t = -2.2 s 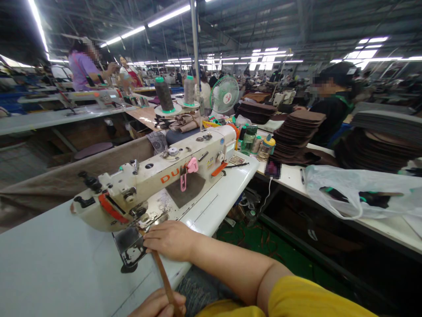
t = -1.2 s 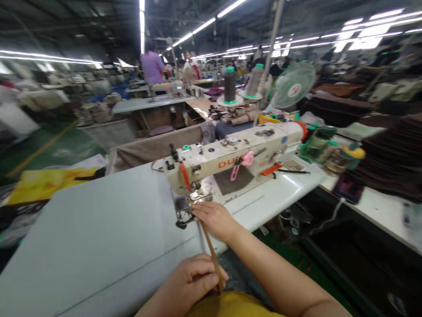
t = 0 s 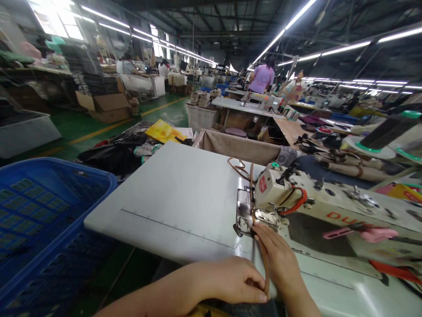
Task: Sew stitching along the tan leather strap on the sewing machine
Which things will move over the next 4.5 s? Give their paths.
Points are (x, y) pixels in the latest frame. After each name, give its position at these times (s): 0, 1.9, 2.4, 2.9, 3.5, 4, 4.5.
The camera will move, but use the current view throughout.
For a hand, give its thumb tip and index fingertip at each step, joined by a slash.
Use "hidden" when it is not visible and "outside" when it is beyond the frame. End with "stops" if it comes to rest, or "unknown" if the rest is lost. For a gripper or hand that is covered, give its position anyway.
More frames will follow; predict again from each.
tan leather strap: (261, 247) (245, 202) (239, 230) (218, 252) (228, 269) (207, 262) (210, 262)
right hand: (258, 238)/(253, 226) (258, 240)/(254, 231) (236, 249)/(233, 241) (212, 274)/(212, 275) (236, 254)/(223, 252) (224, 285)/(219, 290) (220, 302)/(213, 299)

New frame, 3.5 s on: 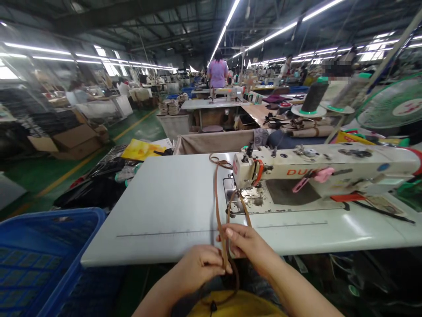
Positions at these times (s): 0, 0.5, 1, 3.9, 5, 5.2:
tan leather strap: (224, 245) (206, 247) (208, 246) (217, 235) (222, 236) (223, 236)
small thread snips: (251, 197) (251, 197) (251, 197) (245, 212) (227, 237) (227, 237)
left hand: (227, 265)/(233, 272) (206, 229)/(211, 229) (203, 228)/(209, 220) (222, 238)/(211, 220) (227, 242)/(220, 237) (227, 243)/(221, 238)
right hand: (224, 229)/(217, 234) (225, 259)/(223, 266) (225, 273)/(220, 274) (263, 216)/(258, 226) (232, 241)/(239, 249) (230, 239)/(236, 248)

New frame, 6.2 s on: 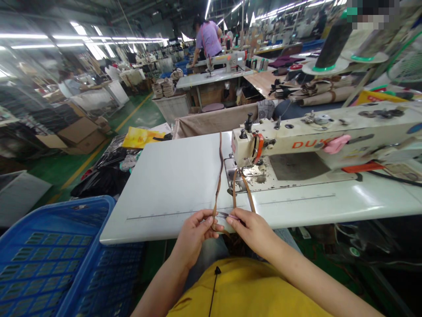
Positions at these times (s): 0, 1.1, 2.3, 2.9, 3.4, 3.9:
tan leather strap: (215, 216) (219, 213) (217, 216) (212, 215) (182, 175) (207, 190)
small thread snips: (226, 216) (225, 211) (226, 217) (258, 198) (299, 192) (309, 197)
left hand: (216, 217)/(216, 214) (220, 217)/(219, 216) (218, 218)/(216, 217) (214, 227)/(213, 231) (168, 143)/(163, 130) (208, 196)/(196, 193)
right hand: (228, 217)/(236, 227) (229, 212)/(233, 222) (231, 220)/(237, 228) (261, 198)/(262, 205) (297, 194)/(293, 190) (308, 198)/(304, 196)

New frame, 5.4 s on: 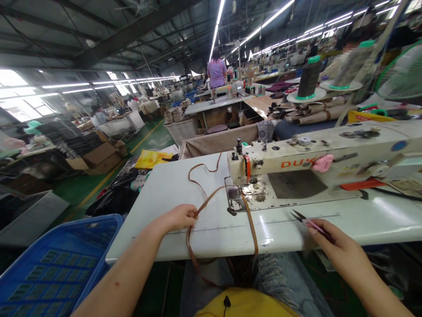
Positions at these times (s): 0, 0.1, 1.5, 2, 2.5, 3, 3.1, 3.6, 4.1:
tan leather strap: (196, 213) (200, 218) (218, 225) (219, 226) (213, 223) (218, 229) (227, 224) (200, 231) (212, 162)
small thread snips: hidden hidden (273, 257) (274, 254) (273, 251) (262, 253) (253, 260) (267, 255) (287, 244)
left hand: (190, 223)/(197, 220) (195, 227)/(202, 224) (183, 195)/(184, 193) (180, 197)/(179, 196) (169, 198)/(167, 197) (235, 250)/(235, 260) (246, 251)/(243, 263) (190, 248)/(188, 246) (204, 189)/(199, 182)

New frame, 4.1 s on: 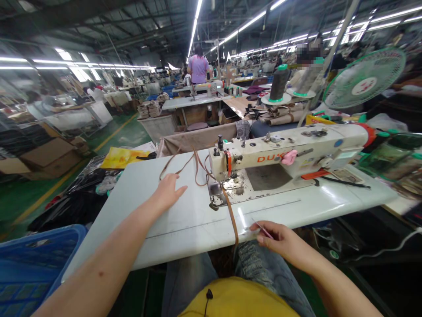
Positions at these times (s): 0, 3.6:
tan leather strap: (194, 158) (199, 176)
left hand: (187, 186)/(181, 179) (166, 225)/(164, 224)
right hand: (255, 237)/(251, 233) (279, 181)/(283, 170)

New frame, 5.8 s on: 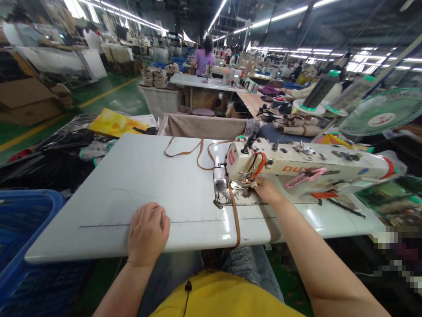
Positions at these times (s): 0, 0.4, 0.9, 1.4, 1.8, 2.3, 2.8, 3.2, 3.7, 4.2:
folded grey cloth: (258, 191) (241, 200) (256, 201) (239, 205) (262, 209) (264, 216) (252, 230) (206, 212) (217, 228) (161, 221)
left hand: (162, 212)/(164, 213) (165, 213)/(165, 212) (165, 214)/(165, 213) (165, 214)/(165, 212) (166, 214)/(166, 212) (165, 214)/(165, 209) (163, 214)/(165, 210) (163, 214)/(165, 211) (163, 214)/(165, 210) (146, 214)/(143, 204)
right hand: (251, 184)/(243, 183) (245, 205)/(239, 195) (255, 203)/(251, 195) (242, 218)/(235, 201) (251, 215)/(251, 201) (261, 228)/(257, 210) (260, 240)/(251, 224) (196, 240)/(204, 206) (211, 274)/(212, 225) (154, 255)/(160, 211)

